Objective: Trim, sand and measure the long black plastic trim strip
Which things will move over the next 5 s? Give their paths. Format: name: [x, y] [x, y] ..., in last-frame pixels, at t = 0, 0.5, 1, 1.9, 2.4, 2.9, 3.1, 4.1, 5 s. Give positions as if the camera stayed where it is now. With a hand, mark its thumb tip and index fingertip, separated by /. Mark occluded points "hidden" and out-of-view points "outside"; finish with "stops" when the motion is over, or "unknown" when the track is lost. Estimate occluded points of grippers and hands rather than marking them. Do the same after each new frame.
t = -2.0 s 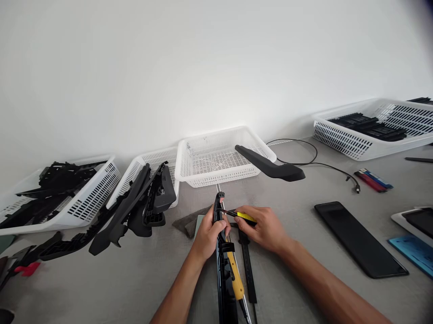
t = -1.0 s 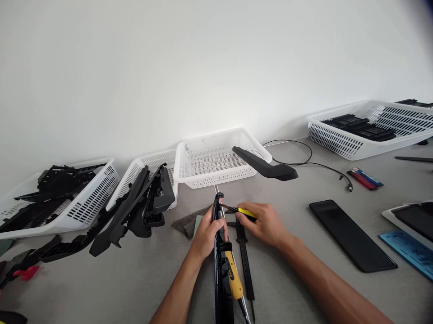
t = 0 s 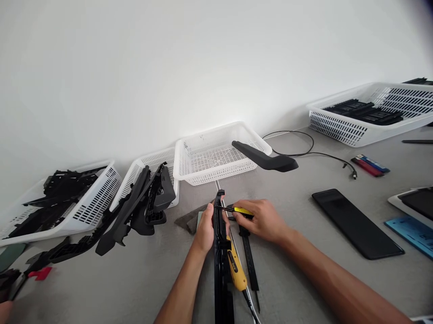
long black plastic trim strip: [221, 263] [217, 262] [212, 263] [214, 263] stops
yellow and black utility knife: [242, 212] [242, 217] [241, 230] [239, 224] [239, 225] [240, 220] [242, 216] [240, 226] [238, 232]
left hand: [211, 201]/[229, 198] [202, 201]/[226, 195] [207, 199]/[222, 196] [207, 199]/[215, 206] stops
right hand: [235, 212]/[237, 219] [235, 217]/[235, 222] [234, 232]/[233, 240] [235, 227]/[242, 234] [234, 225]/[241, 232] [234, 221]/[238, 227] [235, 217]/[241, 224] [235, 229]/[242, 235] [234, 235]/[244, 241]

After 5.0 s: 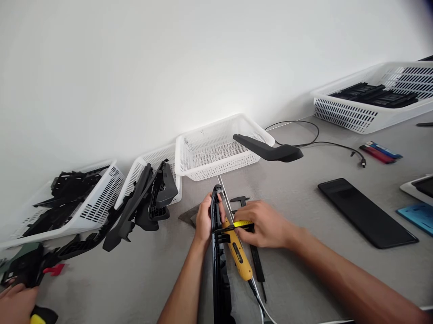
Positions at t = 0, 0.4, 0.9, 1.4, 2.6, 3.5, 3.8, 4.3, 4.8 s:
yellow and black utility knife: [242, 225] [242, 222] [242, 225] [242, 226] [244, 213] [247, 209] [244, 224] stops
right hand: [238, 229]/[248, 233] [237, 225]/[246, 231] [238, 229]/[246, 234] [238, 230]/[247, 236] [238, 216]/[241, 221] [239, 211]/[243, 217] [240, 227]/[246, 233] [238, 227]/[249, 232] [237, 223]/[247, 229]

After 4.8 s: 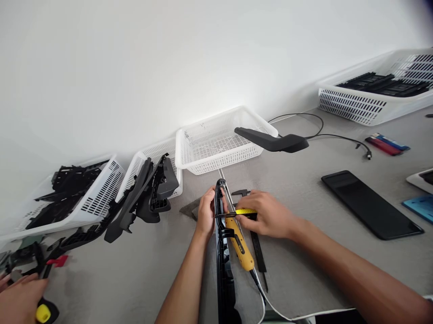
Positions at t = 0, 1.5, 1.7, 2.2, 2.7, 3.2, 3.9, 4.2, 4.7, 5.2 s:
long black plastic trim strip: [223, 254] [222, 243] [221, 242] [232, 239] [236, 236] stops
yellow and black utility knife: [244, 212] [256, 187] [249, 200] [247, 214] [247, 217] [247, 224] stops
left hand: [217, 188]/[224, 195] [219, 186]/[229, 185] [211, 185]/[218, 180] [209, 186]/[217, 178] [220, 191]/[226, 182] [221, 192]/[225, 189] stops
right hand: [239, 215]/[248, 221] [247, 188]/[252, 196] [239, 201]/[248, 210] [235, 208]/[251, 215] [234, 204]/[250, 213] [229, 208]/[251, 216] [232, 206]/[251, 215] stops

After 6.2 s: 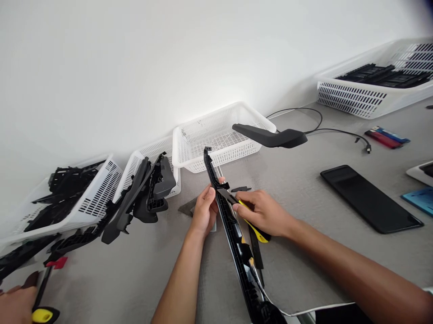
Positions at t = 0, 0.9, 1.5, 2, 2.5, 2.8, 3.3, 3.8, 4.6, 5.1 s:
long black plastic trim strip: [232, 234] [223, 235] [223, 234] [223, 235] [223, 235] [222, 235] [221, 235] stops
yellow and black utility knife: [246, 212] [245, 207] [246, 201] [246, 200] [244, 206] [246, 204] [241, 217] [245, 213] [245, 212] [247, 199]
right hand: [231, 205]/[249, 212] [229, 211]/[247, 217] [230, 203]/[248, 212] [230, 202]/[248, 212] [229, 208]/[245, 215] [230, 208]/[247, 217] [228, 217]/[251, 224] [230, 215]/[249, 220] [227, 214]/[244, 219] [230, 196]/[241, 205]

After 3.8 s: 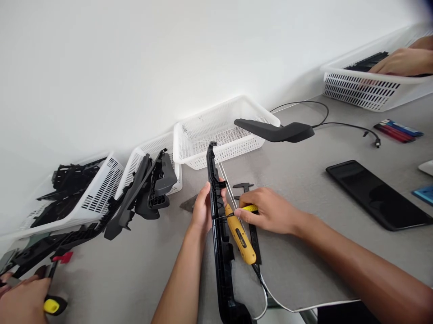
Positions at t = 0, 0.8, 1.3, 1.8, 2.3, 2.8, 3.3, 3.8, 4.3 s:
yellow and black utility knife: [248, 210] [248, 209] [249, 195] [248, 196] [248, 194] [249, 197] [247, 204] stops
right hand: [232, 211]/[252, 217] [229, 211]/[247, 216] [232, 193]/[243, 202] [232, 193]/[243, 202] [233, 192]/[244, 200] [233, 194]/[244, 202] [230, 206]/[243, 211] stops

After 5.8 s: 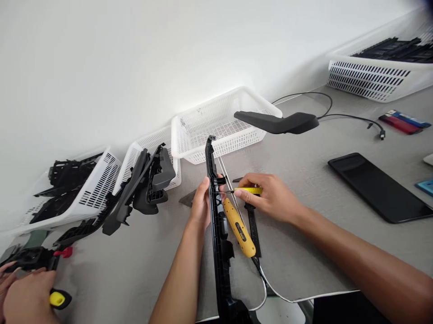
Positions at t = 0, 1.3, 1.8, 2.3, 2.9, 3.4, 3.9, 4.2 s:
long black plastic trim strip: [219, 223] [218, 223] [217, 222] [220, 217] [223, 192] [226, 190] [220, 180] [221, 181]
yellow and black utility knife: [249, 191] [249, 201] [248, 201] [251, 183] [257, 171] [253, 182] stops
left hand: [209, 176]/[221, 178] [209, 174]/[220, 178] [208, 173]/[220, 177] [201, 172]/[218, 167] [210, 172]/[229, 178] [219, 178]/[214, 164] [222, 181]/[224, 172] [222, 182]/[223, 173]
right hand: [232, 189]/[242, 196] [230, 205]/[241, 210] [229, 205]/[241, 210] [236, 182]/[246, 188] [244, 167]/[256, 174] [240, 174]/[250, 189] [239, 176]/[252, 190] [238, 177]/[254, 192]

